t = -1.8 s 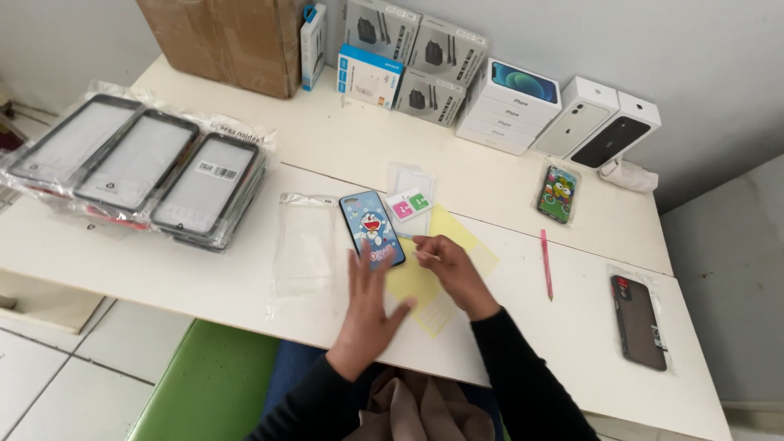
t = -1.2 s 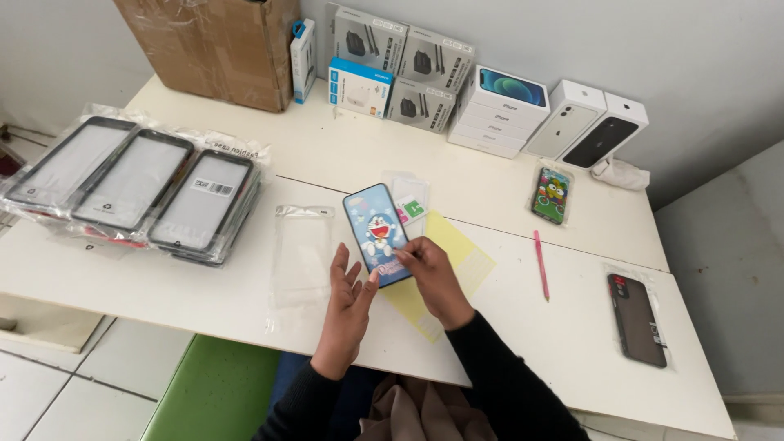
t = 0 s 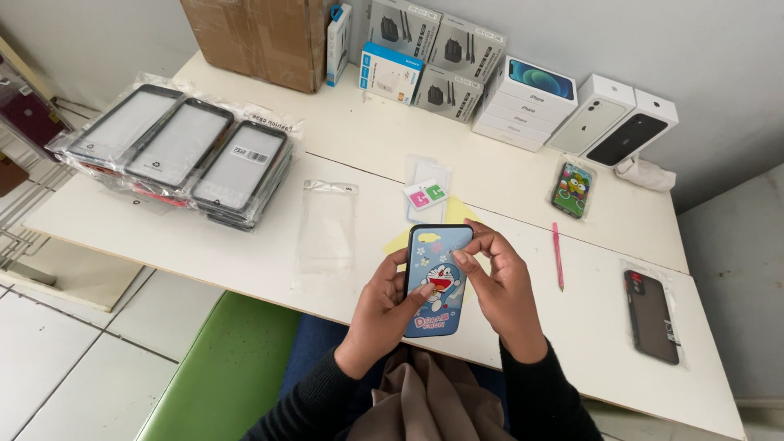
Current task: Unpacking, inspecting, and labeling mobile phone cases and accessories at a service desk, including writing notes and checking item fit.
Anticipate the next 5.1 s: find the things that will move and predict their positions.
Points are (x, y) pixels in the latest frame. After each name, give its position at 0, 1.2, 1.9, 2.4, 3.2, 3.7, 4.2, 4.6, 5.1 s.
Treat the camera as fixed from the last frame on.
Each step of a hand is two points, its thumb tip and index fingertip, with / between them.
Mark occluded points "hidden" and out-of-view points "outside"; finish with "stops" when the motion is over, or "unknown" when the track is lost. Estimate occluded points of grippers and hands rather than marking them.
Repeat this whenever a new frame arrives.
blue Doraemon phone case: (436, 281) (428, 279) (376, 258) (377, 258) (362, 255) stops
pink and green wipe packet: (426, 196) (426, 196) (427, 192) (386, 235) (355, 268) (357, 285) (357, 295) (356, 294) (366, 296)
small white dust-absorber card: (424, 186) (424, 186) (424, 186) (424, 186) (424, 192) (357, 250) (355, 259) (355, 257) (351, 272)
translucent screen protector: (429, 180) (429, 180) (429, 180) (429, 180) (429, 180) (429, 180) (429, 180) (427, 176) (356, 248)
left hand: (436, 285)/(427, 247) (420, 281)/(411, 246) (362, 242)/(396, 234) (348, 236)/(390, 232) (349, 244)/(380, 233) (338, 239)/(391, 240) (360, 259)/(380, 243) (358, 257)/(379, 242) (321, 244)/(380, 239)
right hand: (458, 252)/(464, 257) (451, 267)/(464, 235) (417, 207)/(421, 199) (412, 240)/(388, 251) (429, 216)/(424, 210) (383, 280)/(375, 270) (421, 225)/(416, 210) (439, 216)/(434, 202) (411, 312)/(409, 297)

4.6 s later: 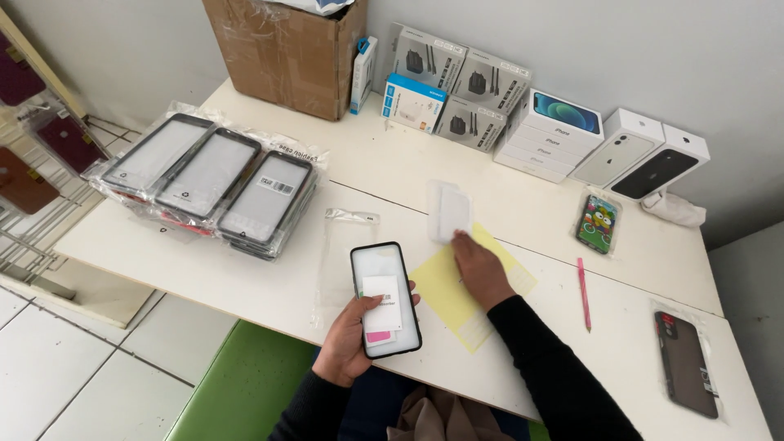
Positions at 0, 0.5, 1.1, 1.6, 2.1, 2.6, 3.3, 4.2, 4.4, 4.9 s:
blue Doraemon phone case: (385, 299) (382, 300) (401, 311) (449, 305) (395, 272) (370, 272) (381, 282) (436, 361) (453, 330) (448, 320)
translucent screen protector: (454, 217) (394, 323) (405, 337) (461, 321) (409, 283) (379, 280) hidden hidden hidden hidden
white foam sheet: (440, 202) (440, 202) (440, 202) (440, 202) (440, 202) (431, 223) (379, 283) (438, 365) (456, 333) (451, 322)
left hand: (383, 298)/(402, 281) (345, 285)/(403, 278) (392, 301)/(412, 280) (436, 340)/(432, 308) (401, 315)/(385, 284) (383, 310)/(361, 274) (369, 307)/(391, 284) (415, 327)/(419, 298) (443, 354)/(431, 305) (431, 332)/(421, 348)
right hand: (462, 252)/(456, 237) (438, 364)/(436, 347) (422, 358)/(425, 341) (462, 283)/(477, 267) (430, 310)/(434, 285) (441, 263)/(426, 249) (391, 366)/(385, 349) (451, 322)/(455, 303) (475, 295)/(487, 282) (462, 324)/(465, 310)

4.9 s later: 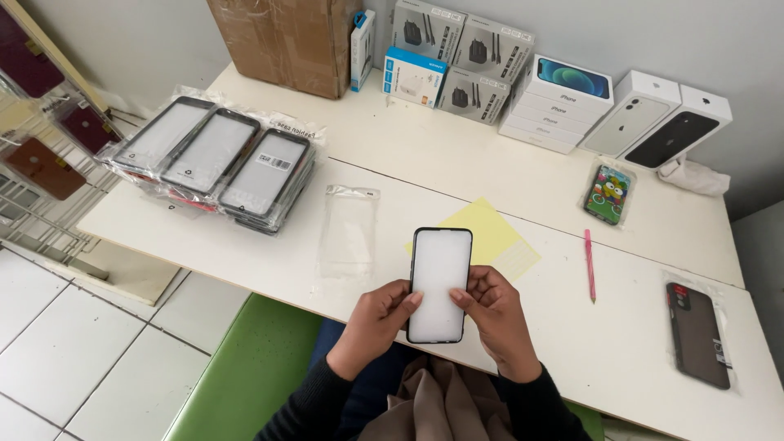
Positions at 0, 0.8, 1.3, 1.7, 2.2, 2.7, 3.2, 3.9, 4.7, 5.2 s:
blue Doraemon phone case: (439, 285) (441, 266) (448, 274) (463, 274) (476, 305) (470, 324) (471, 324) (439, 356) (445, 328) (429, 300)
clear plastic packaging sleeve: (348, 234) (348, 234) (348, 234) (348, 243) (384, 251) (376, 254) (363, 240) (374, 240) (405, 256) (420, 279)
white foam sheet: (439, 285) (443, 265) (449, 274) (463, 275) hidden hidden hidden hidden hidden hidden
tiny white label sticker: hidden hidden hidden hidden (472, 279) (466, 292) (467, 297) (441, 330) (442, 291) (427, 261)
left hand: (420, 296)/(411, 312) (436, 314)/(431, 301) (409, 285)/(407, 280) (342, 263)/(343, 231) (381, 270)/(372, 238) (377, 272)/(364, 240) (379, 276)/(361, 242) (393, 284)/(370, 247) (424, 313)/(403, 258) (431, 319)/(417, 267)
right hand: (453, 289)/(458, 276) (460, 294)/(465, 269) (454, 320)/(460, 301) (482, 319)/(490, 295) (486, 354)/(481, 337) (464, 377)/(479, 349) (467, 359)/(491, 335) (452, 380)/(455, 361) (462, 362)/(474, 314) (454, 360)/(487, 313)

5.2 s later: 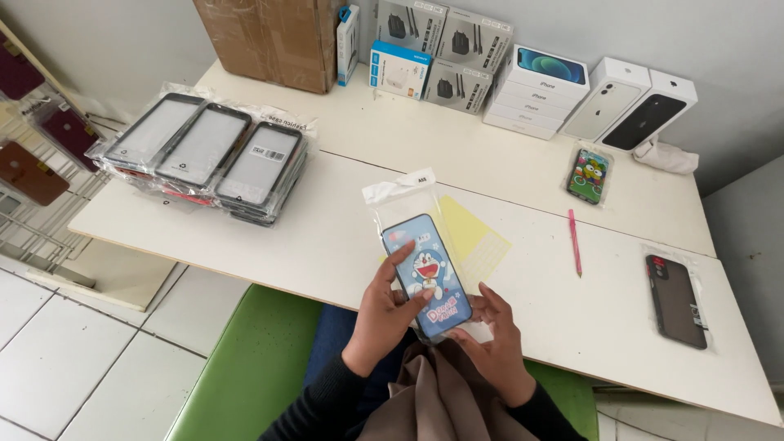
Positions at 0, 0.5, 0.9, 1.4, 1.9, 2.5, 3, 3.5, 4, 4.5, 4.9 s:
blue Doraemon phone case: (426, 276) (425, 258) (432, 259) (448, 258) (466, 250) (399, 255) (383, 250) (378, 250) (378, 251) (377, 245) (384, 251)
clear plastic packaging sleeve: (418, 255) (425, 253) (431, 255) (448, 257) (463, 249) (394, 249) (381, 248) (374, 245) (374, 246) (372, 239) (383, 246)
white foam sheet: hidden hidden hidden hidden hidden (399, 255) (383, 250) (378, 250) (378, 251) (376, 242) (384, 249)
tiny white label sticker: (423, 239) (425, 221) (435, 225) (453, 237) hidden hidden hidden hidden hidden hidden hidden
left hand: (430, 290)/(415, 243) (434, 294)/(432, 253) (438, 301)/(435, 254) (433, 301)/(435, 270) (436, 283)/(428, 249) (403, 267)/(407, 257) (407, 314)/(387, 284) (381, 291)/(375, 298) (369, 285)/(364, 285) (367, 279)/(363, 275) (365, 280)/(360, 277)
right hand: (452, 333)/(482, 287) (450, 317)/(475, 276) (461, 304)/(459, 286) (461, 305)/(462, 280) (497, 278)/(496, 267) (440, 298)/(449, 274) (412, 301)/(410, 300) (407, 285)/(406, 288) (404, 282)/(414, 279) (389, 296)/(376, 283) (383, 326)/(388, 292)

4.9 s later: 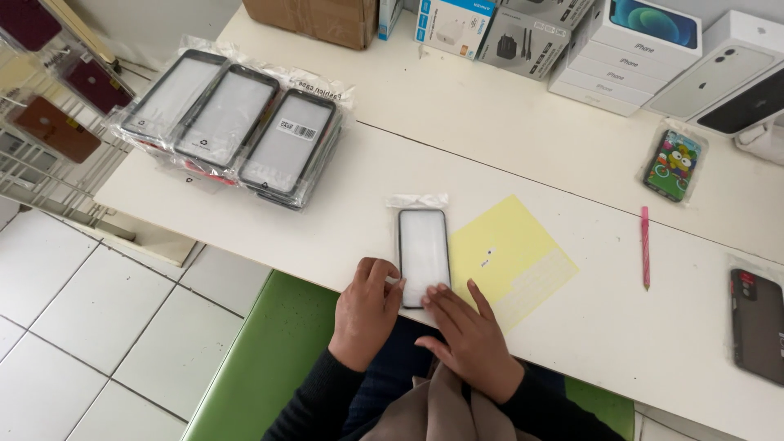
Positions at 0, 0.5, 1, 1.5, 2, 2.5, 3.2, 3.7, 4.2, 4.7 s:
blue Doraemon phone case: (424, 257) (446, 258) (550, 246) (518, 274) (496, 282) (323, 178) (225, 117) (231, 113) stops
clear plastic packaging sleeve: (423, 251) (443, 253) (547, 240) (520, 270) (501, 277) (327, 173) (227, 114) (233, 109) stops
white foam sheet: (424, 255) (448, 256) (482, 265) (518, 274) (496, 282) (323, 178) (225, 117) (231, 113) stops
yellow label sheet: (510, 262) (510, 262) (510, 262) (510, 262) (510, 262) (510, 262) (510, 262) (510, 262) (509, 273) (529, 230)
left hand: (399, 282)/(394, 279) (407, 283)/(401, 279) (493, 323)/(501, 308) (502, 311)/(507, 302) (454, 312)/(453, 273) (290, 252)/(252, 217) (209, 162)/(197, 143) (251, 177)/(222, 149) (484, 338)/(495, 303) (489, 279)/(487, 234)
right hand: (415, 335)/(424, 300) (471, 309)/(467, 298) (574, 291)/(588, 286) (543, 343)/(546, 322) (557, 261)/(565, 250) (372, 150)/(379, 139) (264, 85)/(244, 75) (299, 100)/(263, 81) (530, 311)/(531, 290) (506, 294)/(524, 259)

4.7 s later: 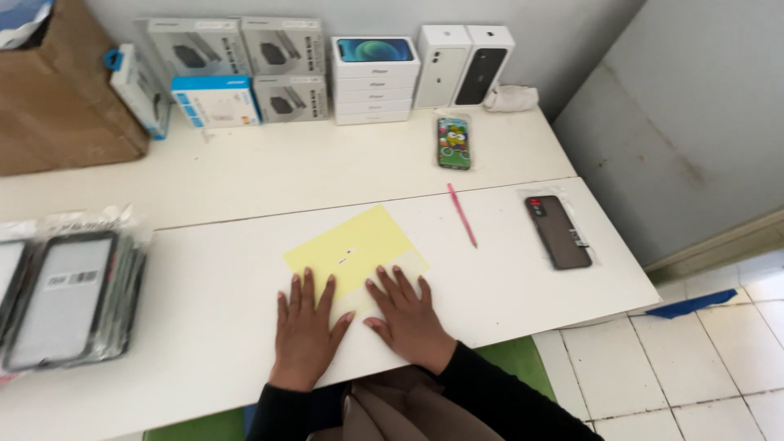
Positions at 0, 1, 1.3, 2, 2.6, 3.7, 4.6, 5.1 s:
black phone case in clear sleeve: (559, 232) (565, 222) (563, 227) (468, 255) (301, 328) (271, 326) (295, 325) (331, 308)
left hand: (351, 314)/(330, 276) (577, 268)/(557, 234) (589, 267)/(564, 234) (465, 283)/(450, 236) (287, 357)/(305, 313) (263, 330)/(253, 312) (278, 332)/(271, 309) (299, 343)/(274, 308)
right hand: (367, 320)/(368, 281) (553, 255)/(573, 231) (552, 263)/(569, 239) (460, 332)/(477, 304) (359, 369)/(361, 367) (363, 367)/(370, 370) (356, 343)/(364, 342) (373, 351)/(384, 344)

